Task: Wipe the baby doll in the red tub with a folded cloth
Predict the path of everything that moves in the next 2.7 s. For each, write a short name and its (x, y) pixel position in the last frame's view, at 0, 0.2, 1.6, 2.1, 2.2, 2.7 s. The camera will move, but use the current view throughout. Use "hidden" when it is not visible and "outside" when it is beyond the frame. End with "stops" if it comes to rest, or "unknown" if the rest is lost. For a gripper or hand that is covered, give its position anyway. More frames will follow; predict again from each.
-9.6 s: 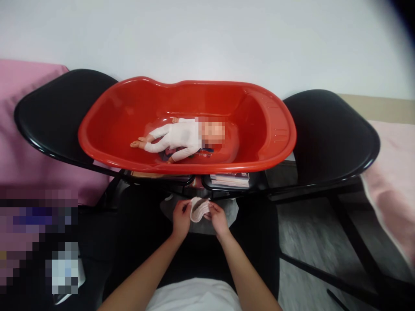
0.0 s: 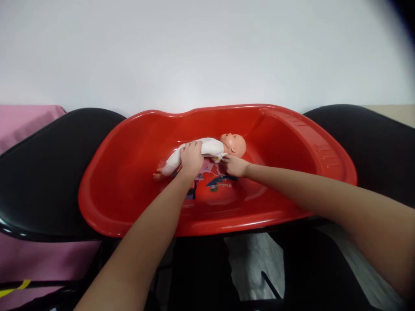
small white cloth: hidden (222, 162) hidden (212, 171) (198, 186) hidden

